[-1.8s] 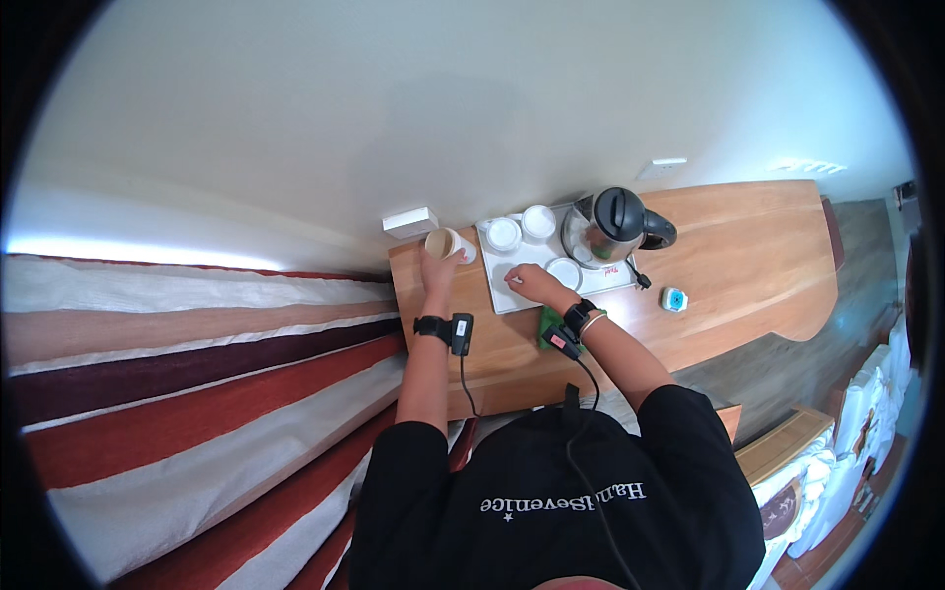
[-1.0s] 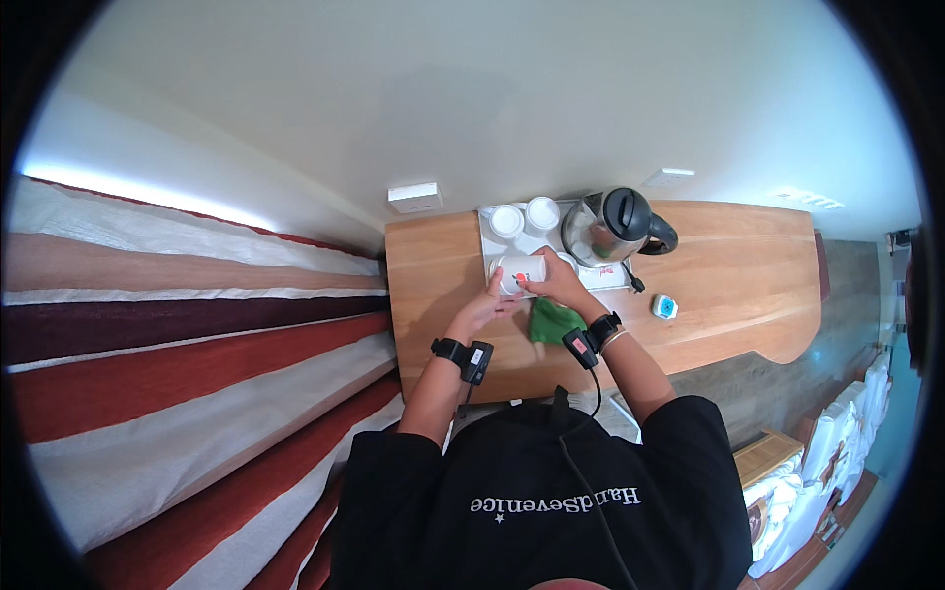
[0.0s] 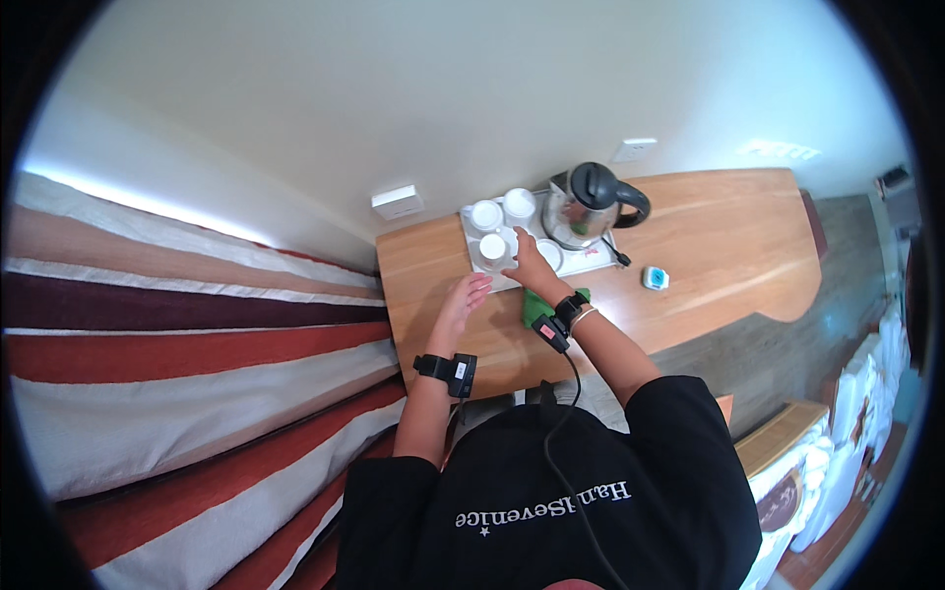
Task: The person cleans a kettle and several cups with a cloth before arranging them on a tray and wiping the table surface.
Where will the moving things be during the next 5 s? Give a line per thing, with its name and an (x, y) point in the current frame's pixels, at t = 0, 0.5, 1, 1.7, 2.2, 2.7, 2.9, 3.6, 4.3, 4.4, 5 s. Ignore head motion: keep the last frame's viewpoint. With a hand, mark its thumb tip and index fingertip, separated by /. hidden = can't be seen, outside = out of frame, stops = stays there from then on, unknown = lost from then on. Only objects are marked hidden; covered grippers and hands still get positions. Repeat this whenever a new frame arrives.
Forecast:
small blue and white plug-in device: (656, 277) (656, 277) (650, 279) (654, 277) (653, 277) (653, 277) (653, 277) (604, 258) (586, 260) stops
left hand: (471, 274)/(484, 275) (553, 276)/(563, 280) (552, 277)/(561, 279) (579, 278)/(557, 256) (603, 282)/(588, 259) (589, 285)/(578, 267) (600, 283)/(587, 264) (572, 294)/(566, 281) (532, 311)/(511, 304) (529, 310)/(508, 304) (533, 314)/(527, 298)
right hand: (503, 274)/(515, 232) (610, 301)/(617, 292) (647, 289)/(654, 269) (650, 290)/(656, 270) (651, 290)/(656, 270) (651, 290)/(656, 270) (650, 291)/(656, 271) (601, 272)/(604, 252) (588, 268)/(589, 253) (589, 266)/(591, 252) (565, 312)/(560, 287)

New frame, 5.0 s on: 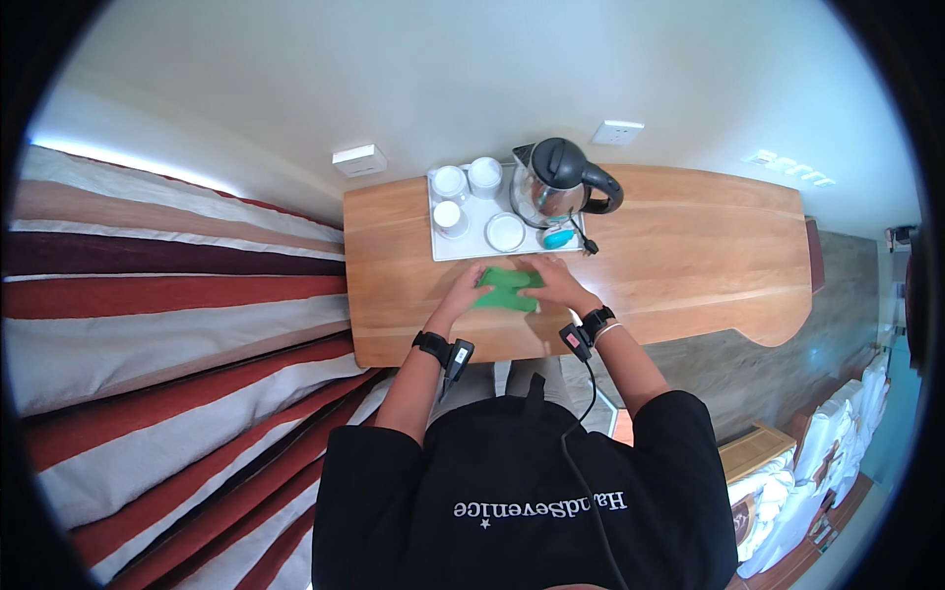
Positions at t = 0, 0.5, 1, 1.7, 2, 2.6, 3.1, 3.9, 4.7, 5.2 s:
green cloth: (508, 289) (373, 284) (354, 253) (348, 181) (344, 173) (347, 182) (349, 251) (371, 360) (376, 366) (375, 316)
left hand: (492, 286)/(488, 269) (390, 270)/(384, 259) (399, 273)/(387, 252) (390, 219)/(380, 199) unknown
right hand: (522, 289)/(521, 262) (426, 262)/(429, 247) (401, 281)/(396, 252) unknown

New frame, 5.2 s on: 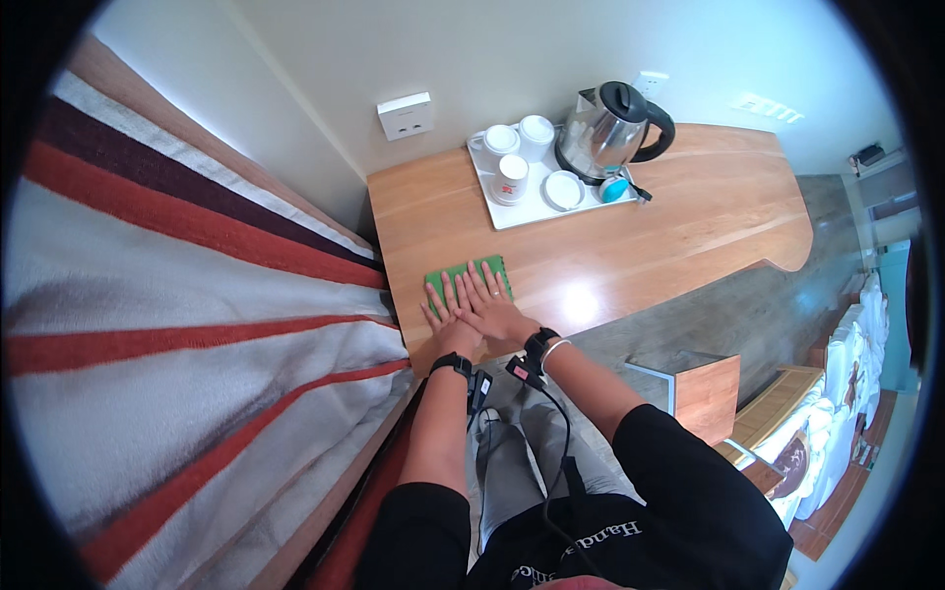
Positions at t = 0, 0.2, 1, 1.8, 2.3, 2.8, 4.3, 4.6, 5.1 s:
green cloth: (465, 283) (458, 253) (433, 176) (434, 177) (460, 251) (487, 306) (465, 275) (460, 261) (481, 281)
left hand: (485, 314)/(458, 276) (475, 284)/(449, 247) (453, 201)/(427, 173) (449, 203)/(430, 173) (475, 281)/(449, 244) (502, 334)/(479, 301) (450, 254)/(440, 229) unknown
right hand: (458, 312)/(463, 274) (448, 279)/(455, 244) (426, 193)/(434, 170) (429, 198)/(436, 170) unknown

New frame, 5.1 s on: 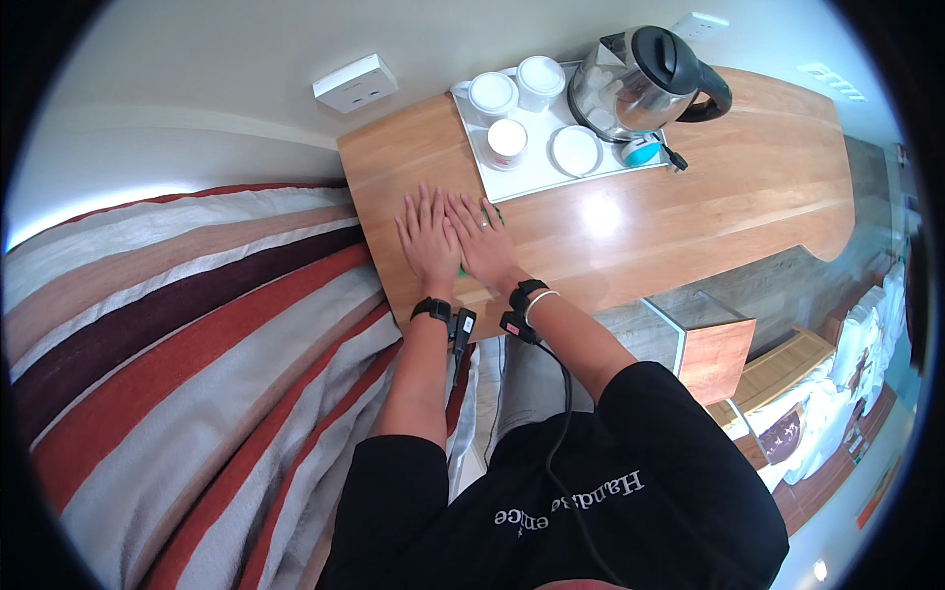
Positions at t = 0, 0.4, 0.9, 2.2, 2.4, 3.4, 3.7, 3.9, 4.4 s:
green cloth: (476, 251) (496, 268) hidden (538, 245) (536, 235) (529, 221) stops

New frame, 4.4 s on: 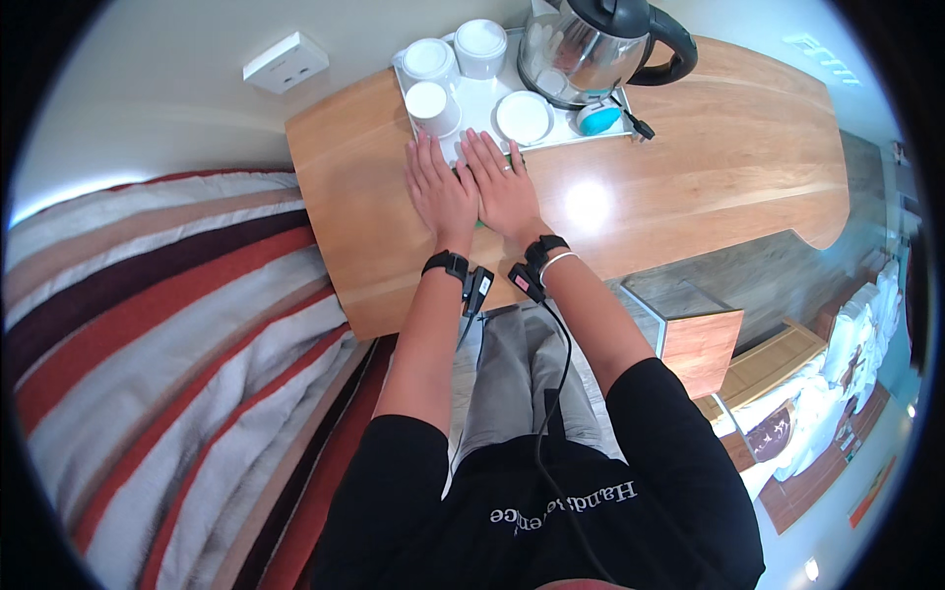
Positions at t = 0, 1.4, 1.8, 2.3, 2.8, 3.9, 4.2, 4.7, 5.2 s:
green cloth: (480, 195) (503, 278) (551, 264) (573, 226) (562, 189) (558, 174) (560, 183) (560, 188) (563, 239)
left hand: (458, 162)/(431, 137) (488, 250)/(471, 221) (538, 231)/(514, 201) (558, 198)/(535, 170) (543, 172)/(528, 155) (539, 150)/(528, 132) (543, 157)/(529, 140) (539, 212)/(548, 188) (538, 261)/(552, 241)
right hand: (470, 180)/(465, 144) (500, 270)/(490, 238) (549, 250)/(540, 218) (567, 213)/(560, 179) (552, 182)/(545, 151) (550, 162)/(539, 131) (552, 169)/(544, 138) (566, 192)/(559, 159) (570, 248)/(563, 216)

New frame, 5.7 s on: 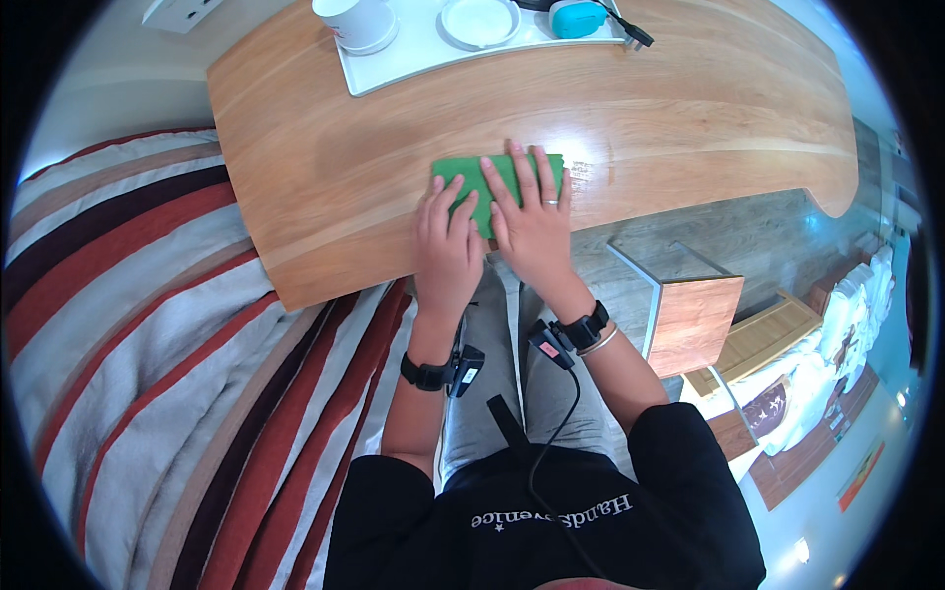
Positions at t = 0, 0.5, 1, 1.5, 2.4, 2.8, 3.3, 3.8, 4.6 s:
green cloth: (490, 192) (393, 208) (405, 196) (430, 189) (687, 127) (725, 122) (673, 100) (485, 95) (456, 123)
left hand: (470, 223)/(474, 196) (394, 266)/(385, 238) (359, 244)/(354, 225) (405, 217)/(381, 200) (701, 160)/(688, 117) (737, 151)/(730, 115) (682, 132)/(674, 91) (489, 124)/(468, 82) (480, 155)/(435, 115)
right hand: (498, 209)/(485, 162) (401, 226)/(361, 202) (372, 244)/(391, 181) (405, 234)/(401, 185) (662, 170)/(670, 125) (698, 149)/(714, 115) (632, 134)/(655, 92) (446, 151)/(444, 96) (439, 187)/(419, 135)

